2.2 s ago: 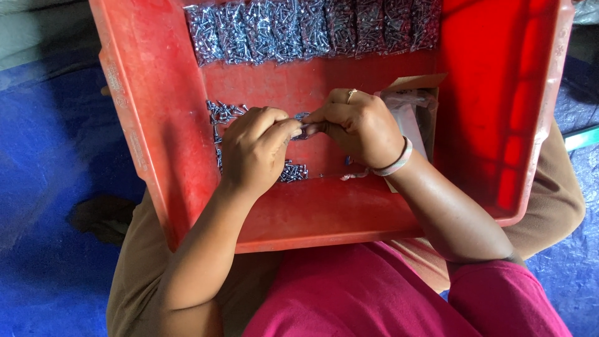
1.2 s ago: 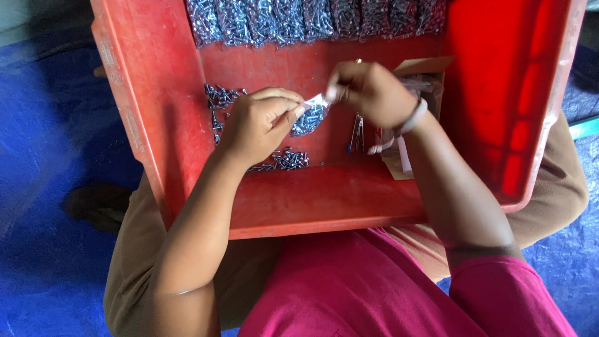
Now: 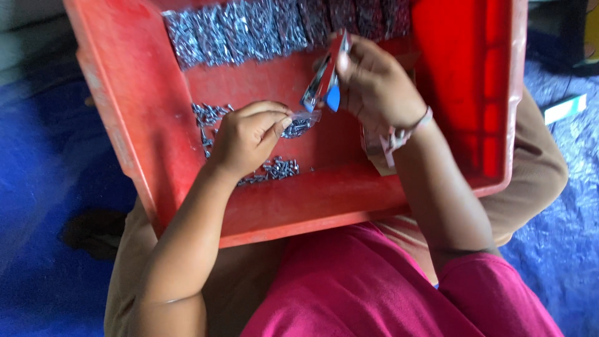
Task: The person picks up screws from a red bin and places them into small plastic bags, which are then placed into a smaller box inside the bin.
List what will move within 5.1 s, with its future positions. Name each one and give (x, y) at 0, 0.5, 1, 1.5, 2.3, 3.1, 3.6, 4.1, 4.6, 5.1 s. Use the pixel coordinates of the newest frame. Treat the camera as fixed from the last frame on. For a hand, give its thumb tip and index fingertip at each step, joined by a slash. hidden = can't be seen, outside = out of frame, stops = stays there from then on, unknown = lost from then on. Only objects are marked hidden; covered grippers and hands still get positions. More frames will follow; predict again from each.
small clear plastic bag of screws: (299, 124) (288, 111) (283, 113) (285, 114) (286, 114) (282, 111) stops
small metal stapler with blue tip: (327, 73) (304, 96) (292, 103) (295, 104) (303, 107) (295, 101) (295, 108) (299, 108) (309, 105) (300, 92)
left hand: (288, 119)/(290, 116) (275, 109)/(278, 112) (280, 110)/(281, 113) (280, 112)/(281, 117) (283, 111)/(285, 118) (273, 107)/(281, 115) (271, 109)/(279, 117) (274, 107)/(281, 117) (276, 111)/(285, 119) (271, 102)/(280, 110)
right hand: (337, 61)/(326, 47) (297, 119)/(305, 74) (286, 122)/(295, 86) (286, 118)/(297, 94) (297, 111)/(305, 103) (287, 116)/(297, 100) (269, 124)/(287, 96) (281, 121)/(290, 113) (290, 116)/(296, 118) (290, 114)/(301, 87)

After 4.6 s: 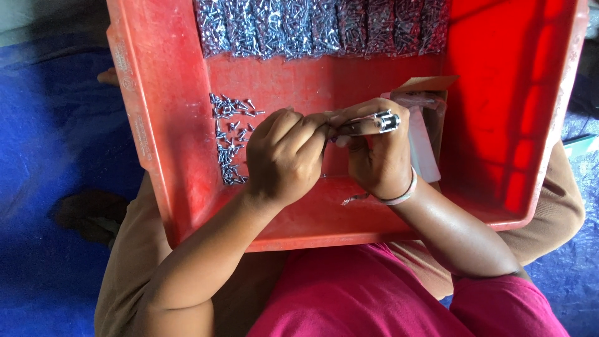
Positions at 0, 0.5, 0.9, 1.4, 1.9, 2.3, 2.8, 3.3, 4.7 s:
small clear plastic bag of screws: (326, 120) (327, 120) (332, 117) (328, 123) (333, 119) (344, 119) (351, 115) (343, 111) (334, 113)
small metal stapler with blue tip: (366, 124) (364, 112) (403, 105) (346, 111) (361, 109) (370, 106) (398, 108) (384, 112) (369, 117)
left hand: (324, 124)/(328, 132) (315, 111)/(322, 120) (307, 115)/(320, 116) (317, 115)/(323, 122) (316, 114)/(318, 120) (328, 118)/(332, 123) (325, 117)/(340, 118) (322, 113)/(333, 118) (320, 118)/(332, 126)
right hand: (337, 131)/(341, 133) (341, 130)/(356, 103) (376, 126)/(409, 83) (336, 121)/(350, 89) (351, 120)/(363, 93) (362, 121)/(374, 91) (380, 131)/(373, 105) (370, 140)/(379, 106) (346, 122)/(365, 107)

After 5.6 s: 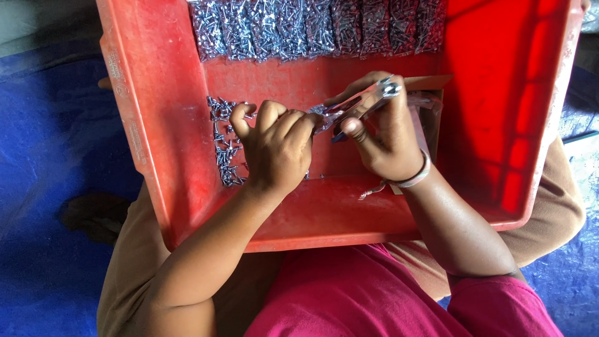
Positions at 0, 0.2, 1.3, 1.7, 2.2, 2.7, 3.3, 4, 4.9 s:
small clear plastic bag of screws: (322, 116) (325, 115) (330, 118) (330, 118) (329, 119) (324, 120) (327, 129) (322, 124) (326, 119)
small metal stapler with blue tip: (365, 105) (393, 82) hidden hidden (371, 148) stops
left hand: (304, 115)/(314, 123) (306, 113)/(314, 125) (308, 116)/(314, 119) (309, 116)/(314, 119) (307, 117)/(317, 125) (312, 114)/(316, 117) (323, 118)/(317, 120) (316, 111)/(313, 115) (310, 102)/(316, 106)
right hand: (348, 117)/(363, 100) (376, 97)/(390, 65) (348, 141)/(359, 117) (339, 149)/(358, 117) (347, 139)/(336, 107) (330, 114)/(331, 114) (329, 111)/(330, 109) (327, 124)/(323, 113) (332, 94)/(330, 99)

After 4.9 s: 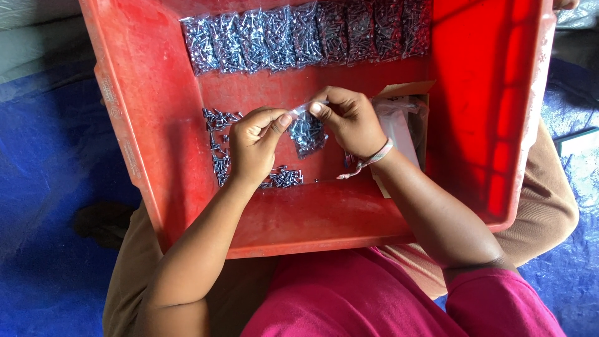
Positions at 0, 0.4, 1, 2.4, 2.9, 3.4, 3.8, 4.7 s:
small clear plastic bag of screws: (305, 130) (302, 138) (303, 134) (299, 127) (300, 118) (303, 120) (306, 115) (307, 113)
left hand: (288, 115)/(295, 118) (279, 110)/(283, 111) (282, 109)/(283, 105) (291, 122)/(284, 99) (306, 131)/(276, 86) (304, 136)/(290, 111) (309, 145)/(292, 102) (308, 141)/(299, 106)
right hand: (310, 106)/(309, 110) (301, 109)/(299, 114) (297, 126)/(298, 110) (291, 123)/(295, 127) (300, 104)/(304, 116) (294, 122)/(307, 111) (297, 141)/(305, 93) (302, 115)/(309, 93)

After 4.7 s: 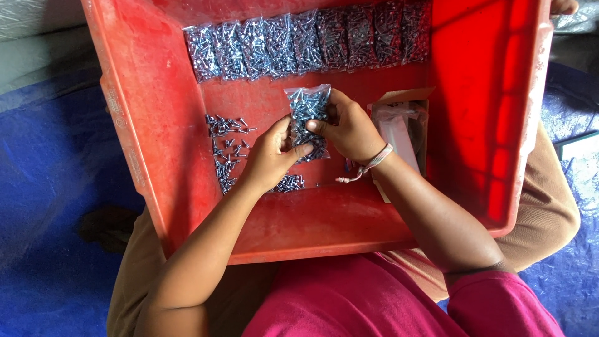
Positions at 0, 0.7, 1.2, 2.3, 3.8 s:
left hand: (309, 148)/(301, 115) (303, 139)/(295, 117) (300, 138)/(295, 121) (319, 148)/(303, 132) (308, 139)/(298, 149)
right hand: (303, 123)/(310, 102) (302, 124)/(307, 93) (288, 138)/(309, 103) (317, 107)/(316, 92) (306, 113)/(321, 111)

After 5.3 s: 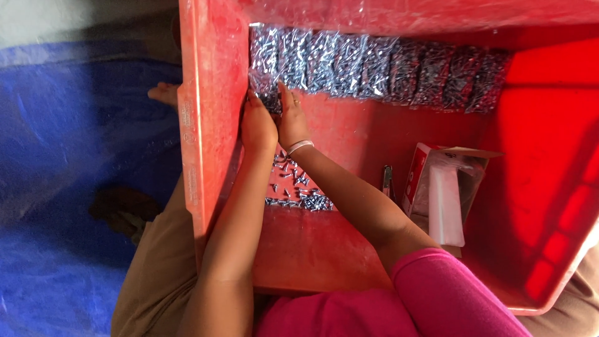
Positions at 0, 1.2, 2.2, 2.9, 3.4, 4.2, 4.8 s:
small clear plastic bag of screws: (268, 96) (263, 95) (268, 100) (263, 99) (267, 110) stops
pile of loose screws: (294, 183) (294, 183) (278, 188) (277, 178) (293, 178) (299, 170) (314, 166)
left hand: (270, 116)/(248, 93) (270, 102)/(266, 93) (268, 118)/(270, 108) (273, 124)/(276, 117) (274, 130)/(275, 118) (273, 166)/(269, 148) (309, 201)/(310, 157)
right hand: (273, 117)/(281, 81) (268, 128)/(265, 99) (263, 160)/(261, 154) (265, 174)/(262, 166) (272, 207)/(269, 190) (299, 206)/(283, 188) (327, 205)/(308, 186)

